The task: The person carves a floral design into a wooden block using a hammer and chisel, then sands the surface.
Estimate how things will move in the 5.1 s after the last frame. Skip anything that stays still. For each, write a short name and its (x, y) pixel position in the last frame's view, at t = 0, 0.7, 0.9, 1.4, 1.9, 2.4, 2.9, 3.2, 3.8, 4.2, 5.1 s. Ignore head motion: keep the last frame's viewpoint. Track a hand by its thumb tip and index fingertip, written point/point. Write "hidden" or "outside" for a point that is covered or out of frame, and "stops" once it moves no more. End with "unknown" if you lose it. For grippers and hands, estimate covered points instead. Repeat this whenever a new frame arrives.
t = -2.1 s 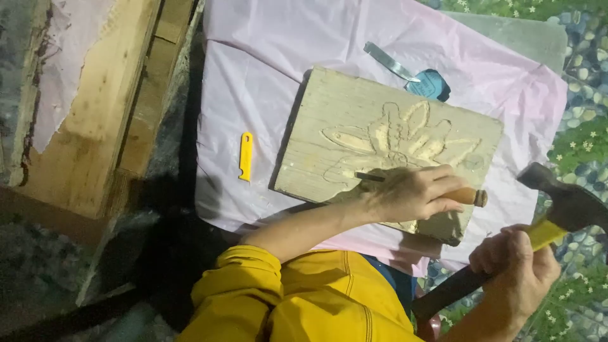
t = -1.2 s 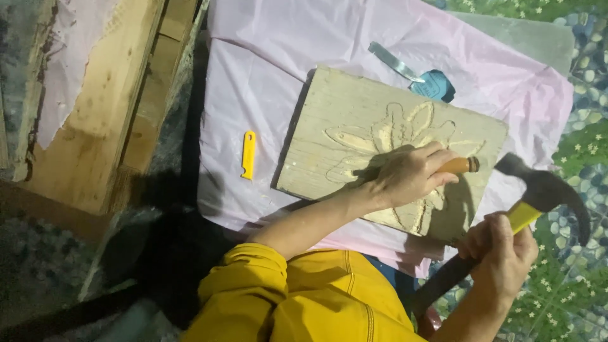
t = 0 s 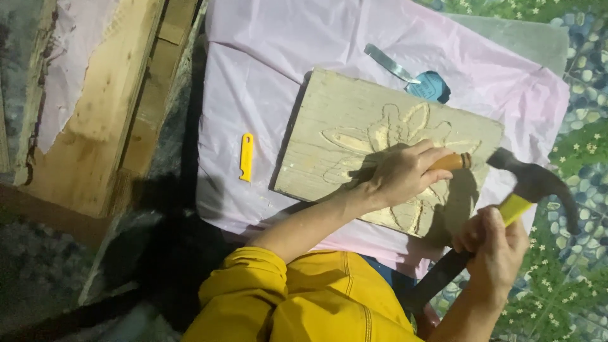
claw hammer with yellow and black handle: (511, 210) (504, 211) (496, 210) (494, 207) (497, 208) (503, 205) (497, 191) (473, 174) (375, 123) (334, 120) (330, 125)
wooden-handled chisel: (437, 163) (340, 153) (341, 156) (350, 152) (358, 151) (385, 130) (374, 124) (356, 131) (327, 123) (325, 123) (305, 127)
left hand: (446, 174)/(450, 152) (343, 168)/(348, 144) (342, 170)/(347, 146) (346, 164)/(349, 145) (360, 163)/(362, 142) (402, 142)/(402, 129) (395, 143)/(394, 119) (378, 143)/(372, 123) (350, 129)/(347, 127) (340, 126)/(335, 122) (320, 124)/(322, 117)
right hand: (492, 211)/(486, 213) (486, 215)/(480, 218) (476, 214)/(474, 217) (473, 212)/(471, 215) (474, 215)/(472, 216) (480, 212)/(481, 219) (473, 199)/(473, 194) (450, 186)/(450, 184) (368, 145)/(369, 135) (341, 136)/(361, 147) (337, 143)/(352, 150)

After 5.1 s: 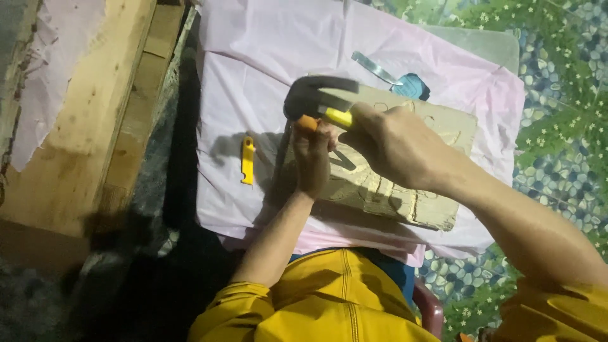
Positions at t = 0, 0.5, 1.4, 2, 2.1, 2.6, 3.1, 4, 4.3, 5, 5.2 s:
claw hammer with yellow and black handle: (339, 118) (336, 116) (326, 120) (320, 119) (322, 119) (323, 117) (322, 119) (305, 119) (303, 111) (408, 115) (456, 133)
wooden-handled chisel: (310, 126) (300, 122) (298, 126) (302, 129) (300, 127) (301, 124) (292, 123) (296, 128) (296, 122) (326, 121) (362, 112)
left hand: (324, 123)/(324, 118) (326, 121)/(322, 130) (321, 123)/(323, 147) (319, 126)/(317, 130) (318, 124)/(312, 128) (319, 124)/(317, 131) (308, 120)/(308, 123) (308, 128)/(313, 129) (314, 122)/(313, 131) (341, 103)/(348, 120) (379, 116)/(375, 118)
right hand: (346, 134)/(360, 139) (340, 133)/(356, 137) (337, 132)/(345, 139) (328, 133)/(333, 133) (324, 134)/(332, 130) (328, 133)/(338, 132) (328, 130)/(335, 132) (322, 131)/(322, 132) (319, 127)/(322, 126) (390, 134)/(397, 129) (440, 149)/(438, 148)

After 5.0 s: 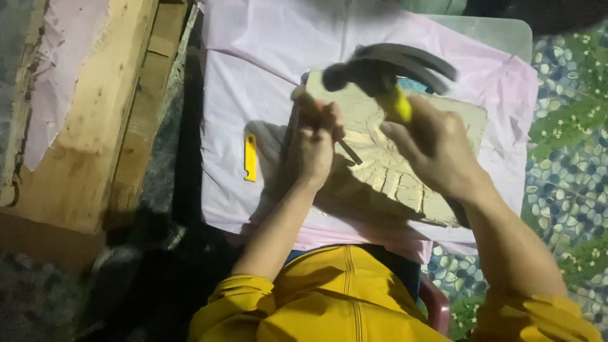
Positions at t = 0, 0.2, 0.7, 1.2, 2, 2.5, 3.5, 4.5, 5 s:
claw hammer with yellow and black handle: (399, 105) (450, 122) (505, 142) (508, 147) (516, 166) (514, 166) (472, 164) (294, 157) (289, 152)
wooden-handled chisel: (319, 115) (355, 105) (425, 105) (434, 126) (441, 131) (439, 135) (347, 112) hidden hidden
left hand: (333, 96)/(342, 114) (372, 109)/(368, 110) (436, 111)/(436, 113) (448, 131)/(445, 134) (457, 144)/(458, 129) (452, 150)/(452, 133) (365, 116)/(346, 89) (291, 148)/(303, 143) (308, 150)/(309, 158)
right hand: (380, 126)/(389, 121) (435, 139)/(433, 139) (487, 157)/(486, 156) (490, 156)/(488, 155) (501, 172)/(492, 173) (501, 171)/(492, 175) (457, 172)/(456, 172) (311, 162)/(319, 164) (304, 162)/(313, 160)

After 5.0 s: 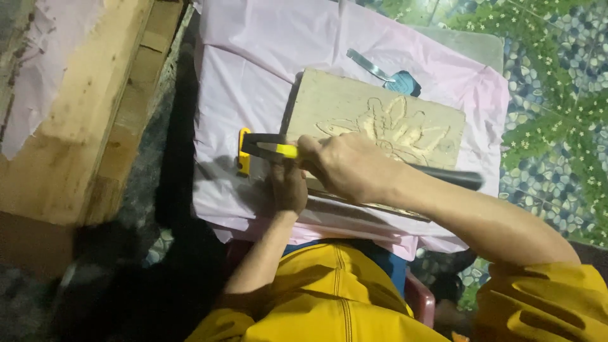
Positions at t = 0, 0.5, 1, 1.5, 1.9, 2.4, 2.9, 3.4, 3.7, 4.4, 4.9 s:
claw hammer with yellow and black handle: (288, 151) (296, 146) (292, 151) (438, 148) (410, 171) (416, 167) (425, 185) (426, 186) (434, 188) (491, 207) (471, 211)
wooden-handled chisel: hidden hidden hidden (349, 146) (307, 172) (316, 164) (335, 171) (345, 173) (384, 150) (424, 188) (415, 179)
left hand: (304, 151)/(304, 159) (302, 152)/(304, 163) (297, 158)/(293, 151) (370, 156)/(359, 143) (305, 179)/(306, 172) (318, 175)/(317, 164) (346, 179)/(343, 166) (351, 178)/(349, 164) (399, 164)/(393, 144) (429, 196)/(428, 177) (424, 186)/(418, 175)
right hand: (303, 161)/(311, 160) (311, 155)/(315, 154) (309, 159)/(314, 158) (426, 157)/(422, 166) (398, 180)/(403, 187) (410, 179)/(402, 186) (419, 189)/(413, 197) (421, 192)/(416, 196) (428, 193)/(423, 197) (479, 212)/(470, 214) (461, 216)/(453, 218)

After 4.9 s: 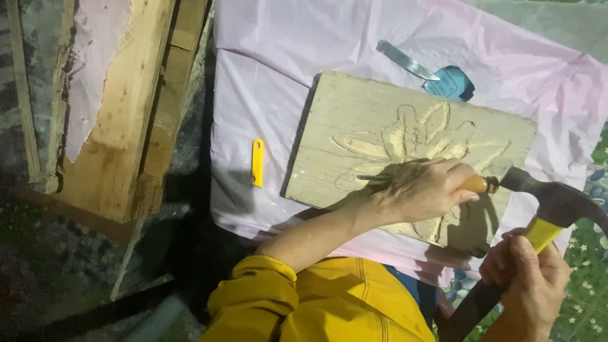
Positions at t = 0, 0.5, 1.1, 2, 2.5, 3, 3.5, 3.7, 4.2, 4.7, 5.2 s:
claw hammer with yellow and black handle: (540, 235) (553, 233) (553, 237) (525, 235) (281, 290) (40, 323) (20, 288) (34, 273) (57, 254) (106, 227) (144, 206)
wooden-handled chisel: (462, 183) (465, 183) (467, 180) (367, 119) (309, 135) (295, 134) (296, 128) (288, 129) (284, 129) (293, 123) (290, 131)
left hand: (472, 195)/(467, 178) (477, 195)/(470, 177) (477, 190)/(471, 176) (391, 137)/(386, 107) (323, 138)/(327, 123) (306, 135)/(311, 114) (307, 131)/(313, 119) (301, 135)/(304, 135) (301, 129)/(301, 131) (312, 127)/(302, 123) (303, 126)/(303, 135)
right hand: (521, 239)/(510, 238) (531, 236)/(521, 236) (524, 238)/(519, 242) (518, 223)/(509, 221) (433, 190)/(432, 190) (304, 177)/(310, 164) (291, 140)/(311, 146) (289, 138)/(316, 147) (302, 127)/(321, 139) (293, 128)/(316, 135) (301, 127)/(314, 124)

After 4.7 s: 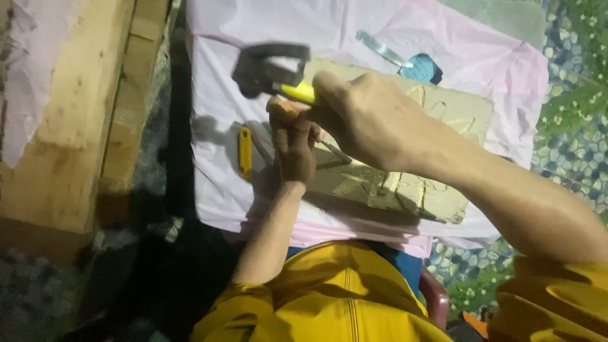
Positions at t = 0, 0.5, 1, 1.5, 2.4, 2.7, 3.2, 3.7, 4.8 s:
claw hammer with yellow and black handle: (299, 92) (303, 93) (445, 75) (533, 140) (503, 122) (520, 67) (508, 68) stops
wooden-handled chisel: (289, 114) (289, 120) (287, 128) (362, 151) (354, 61) (317, 57) (311, 56) (315, 51) (296, 69)
folded blue sandpaper: (422, 69) (422, 69) (422, 69) (422, 69) (422, 69) (422, 69) (424, 74) (462, 42) (435, 145)
left hand: (307, 118)/(297, 114) (303, 114)/(301, 124) (324, 122)/(314, 119) (366, 159)/(371, 146) (356, 70)/(358, 50) (331, 62)/(321, 47) (332, 62)/(315, 48) (340, 60)/(326, 41) (374, 89)/(381, 89)
right hand: (307, 107)/(327, 114) (309, 110)/(320, 107) (385, 106)/(395, 104) (479, 161)/(475, 166) (465, 144)/(481, 147) (481, 95)/(497, 97) (437, 78)/(443, 69) (471, 61)/(473, 52) (412, 149)/(418, 135)

